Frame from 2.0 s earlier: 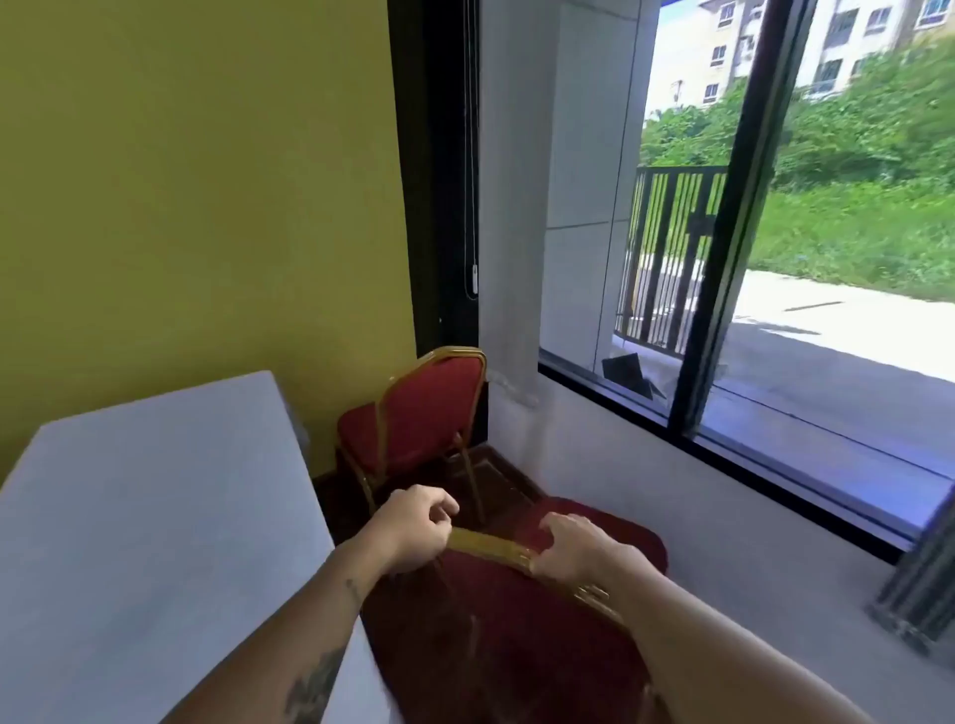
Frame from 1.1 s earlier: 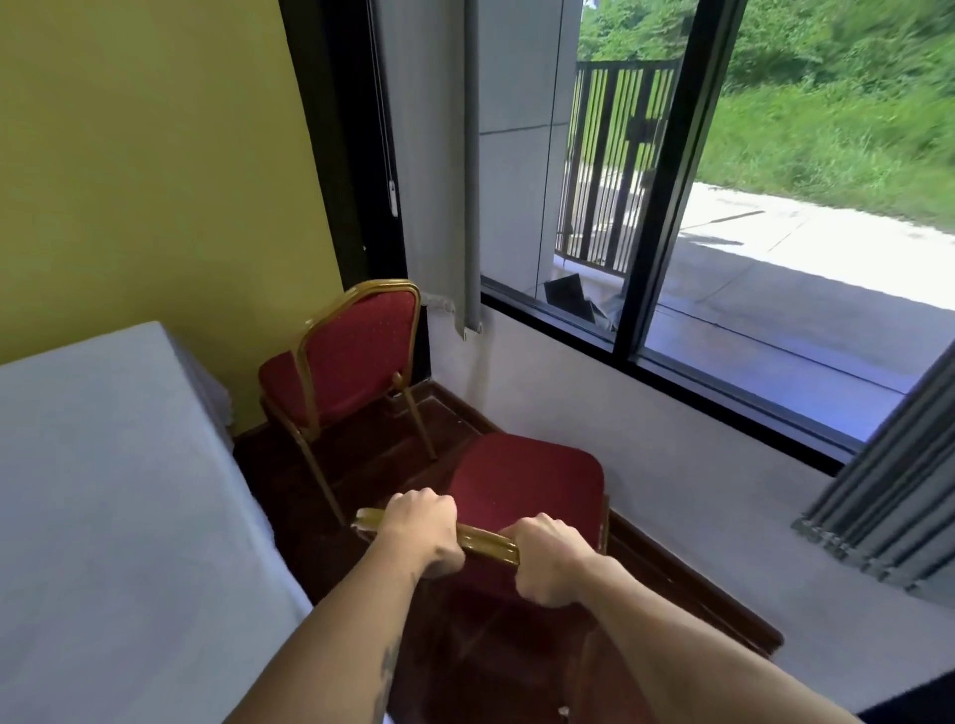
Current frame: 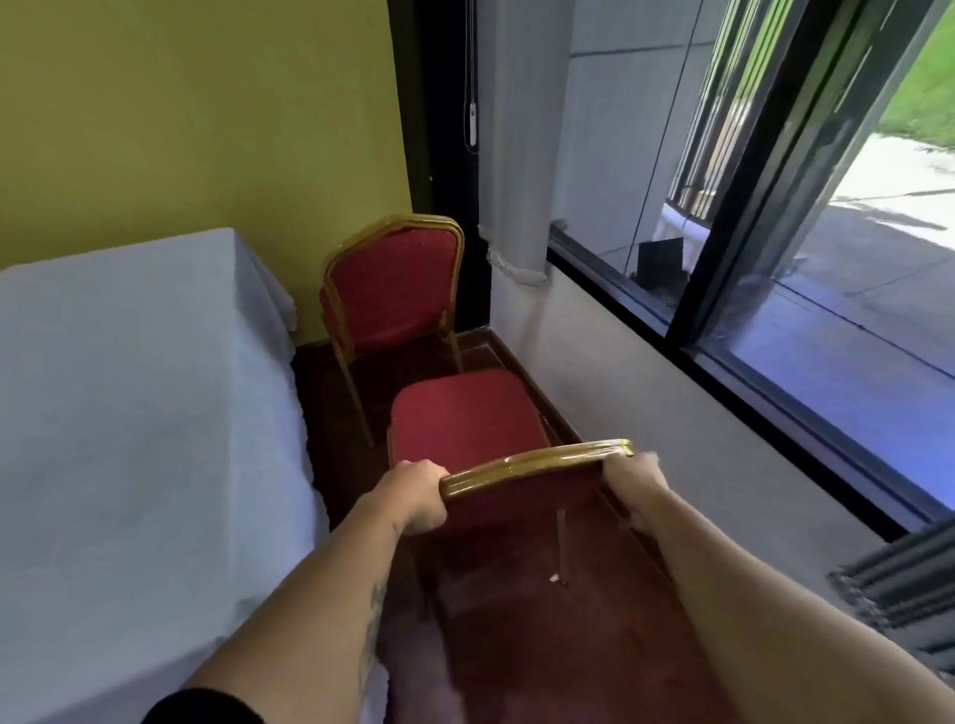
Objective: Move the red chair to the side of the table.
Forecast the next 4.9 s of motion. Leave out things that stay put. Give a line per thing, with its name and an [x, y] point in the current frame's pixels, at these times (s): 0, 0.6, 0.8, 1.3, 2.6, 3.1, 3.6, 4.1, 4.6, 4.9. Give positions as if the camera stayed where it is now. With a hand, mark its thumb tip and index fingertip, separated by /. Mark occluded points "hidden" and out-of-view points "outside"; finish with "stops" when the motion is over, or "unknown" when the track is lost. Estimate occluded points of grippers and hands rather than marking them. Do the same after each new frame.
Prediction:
red chair with gold frame: [492, 478] [486, 496] [475, 510] [453, 470] [371, 397] [356, 369] [345, 374] [357, 387] [380, 286] [380, 286]
left hand: [433, 509]/[453, 508] [450, 547]/[461, 551] [465, 566]/[465, 558] [499, 523]/[489, 518] [445, 393]/[428, 396] [413, 377]/[402, 376] [404, 383]/[390, 387] [367, 319]/[350, 337] [380, 223]/[373, 215] [395, 235]/[393, 230]
right hand: [607, 469]/[617, 467] [534, 473]/[568, 469] [541, 473]/[554, 464] [529, 417]/[522, 410] [409, 326]/[405, 326] [376, 317]/[371, 316] [364, 320]/[357, 324] [364, 281]/[371, 263] [427, 217]/[411, 207] [439, 230]/[425, 234]

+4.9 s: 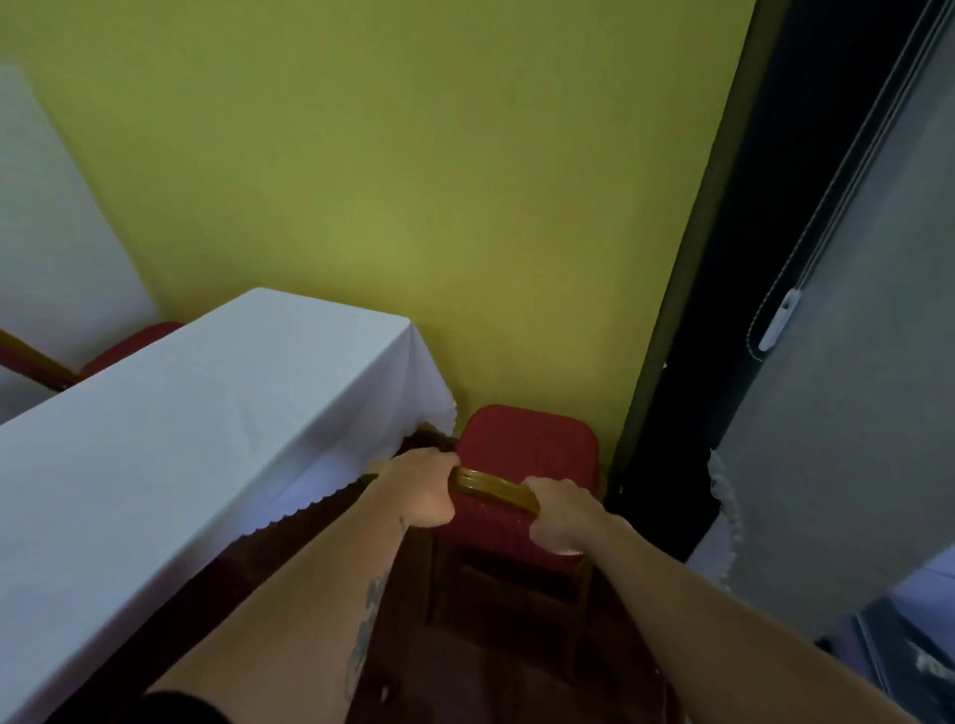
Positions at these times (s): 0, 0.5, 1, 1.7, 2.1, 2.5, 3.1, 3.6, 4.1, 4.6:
red chair with gold frame: [515, 485] [518, 501] [528, 532] [488, 541] [446, 514] [439, 493] [436, 487] [402, 470] [373, 459] [364, 455]
left hand: [437, 506]/[460, 482] [460, 507]/[461, 508] [553, 624]/[536, 578] [440, 617]/[446, 616] [450, 590]/[450, 581] [480, 540]/[472, 524] [508, 519]/[497, 512] [455, 498]/[452, 456] [411, 485]/[413, 445] [409, 475]/[407, 442]
right hand: [536, 528]/[517, 509] [561, 531]/[530, 512] [690, 555]/[687, 544] [537, 536]/[579, 522] [525, 492]/[539, 483] [517, 446]/[524, 442] [520, 425]/[526, 422] [471, 407]/[474, 406] [435, 401]/[437, 399] [429, 390]/[435, 390]

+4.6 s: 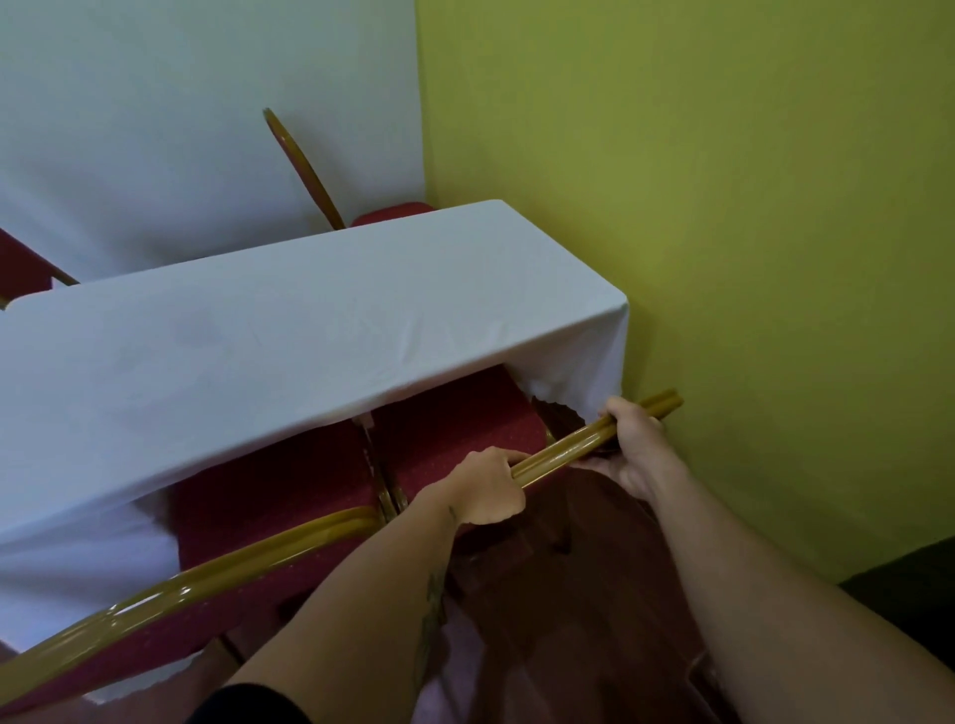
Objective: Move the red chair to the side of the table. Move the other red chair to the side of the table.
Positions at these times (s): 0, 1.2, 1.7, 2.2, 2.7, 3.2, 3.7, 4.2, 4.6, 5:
red chair with gold frame: [485, 440] [394, 374] stops
red chair with gold frame and white legs: [22, 269] [22, 269] [22, 269] [22, 269] [22, 269] [12, 238] [36, 241] [53, 248] [75, 251] [99, 242]
left hand: [512, 501]/[535, 457] outside outside outside outside outside outside outside outside outside/[20, 170]
right hand: [594, 414]/[602, 417] outside outside outside outside outside outside outside outside outside

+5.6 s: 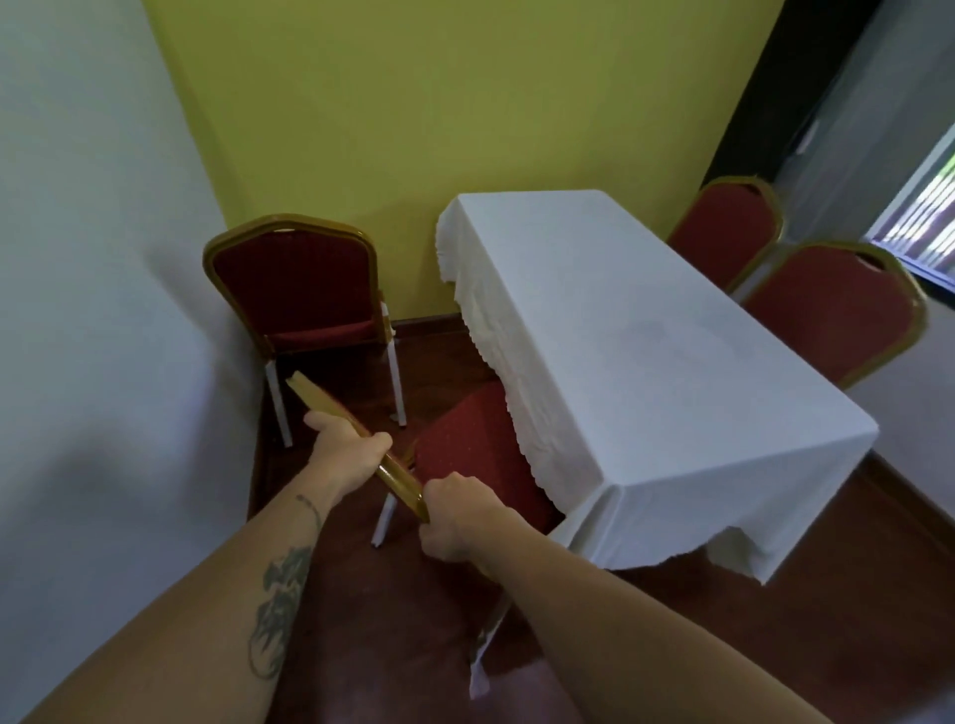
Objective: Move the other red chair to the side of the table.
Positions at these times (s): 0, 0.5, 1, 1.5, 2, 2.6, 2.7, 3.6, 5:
red chair with gold frame and white legs: [440, 460] [419, 442] [422, 407] [432, 385] [438, 386] [416, 351] stops
red chair with gold frame and white legs: [306, 299] [306, 299] [306, 299] [306, 299] [306, 299] [326, 300] [330, 299] [337, 308] [371, 313]
left hand: [381, 433]/[295, 413] [354, 391]/[280, 364] [378, 341]/[321, 312] [394, 314]/[366, 297] [394, 285]/[373, 295] [286, 221]/[290, 210] [280, 218]/[284, 203] [297, 237]/[301, 233] [304, 225]/[284, 236]
right hand: [422, 525]/[433, 496] [377, 482]/[390, 461] [385, 418]/[400, 373] [375, 361]/[404, 323] [360, 331]/[390, 312] [330, 232]/[338, 215] [326, 225]/[333, 203] [323, 237]/[329, 227] [331, 253]/[335, 245]

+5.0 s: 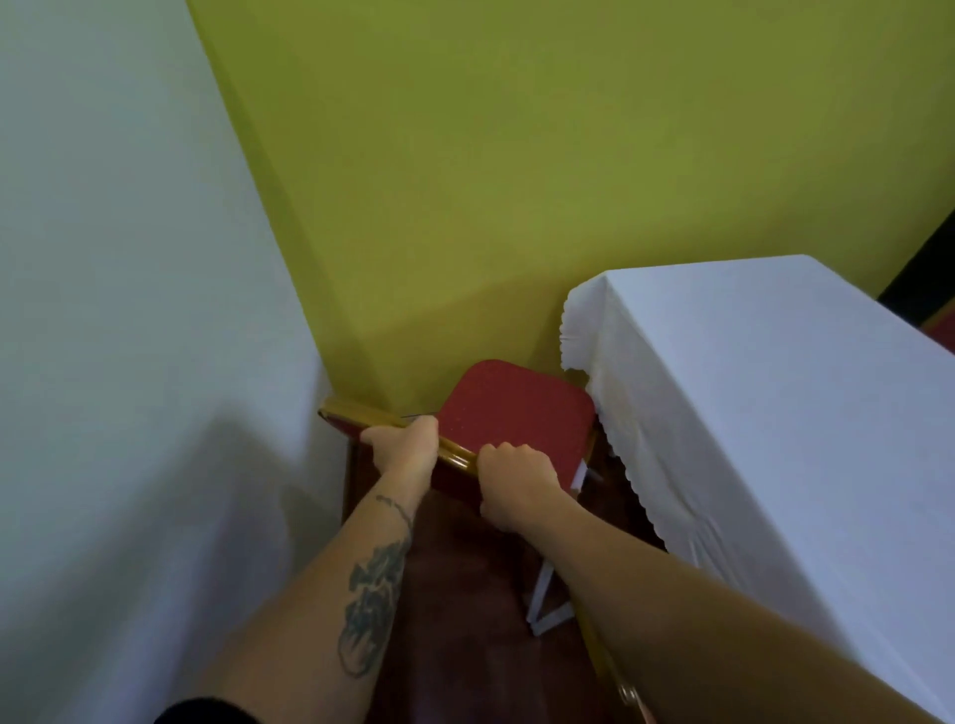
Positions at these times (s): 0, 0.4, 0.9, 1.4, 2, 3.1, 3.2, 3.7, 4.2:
red chair with gold frame and white legs: [604, 664] [604, 664] [604, 664] [604, 664] [604, 664] [607, 625] [609, 625] [614, 599] [634, 629]
red chair with gold frame and white legs: [485, 440] [475, 436] [476, 412] [530, 406] [554, 405] [555, 430] [553, 431] [561, 430] [563, 426]
left hand: [436, 425]/[399, 431] [382, 406]/[378, 401] [391, 346]/[380, 342] [467, 325]/[464, 329] [506, 341]/[499, 349] [517, 371]/[510, 381] [514, 375]/[507, 383] [531, 371]/[525, 379] [537, 365]/[537, 379]
right hand: [485, 489]/[487, 461] [424, 481]/[433, 454] [384, 412]/[411, 389] [443, 393]/[469, 376] [488, 400]/[506, 378] [542, 518]/[563, 508] [540, 516]/[557, 507] [553, 479]/[566, 478] [563, 495]/[575, 495]

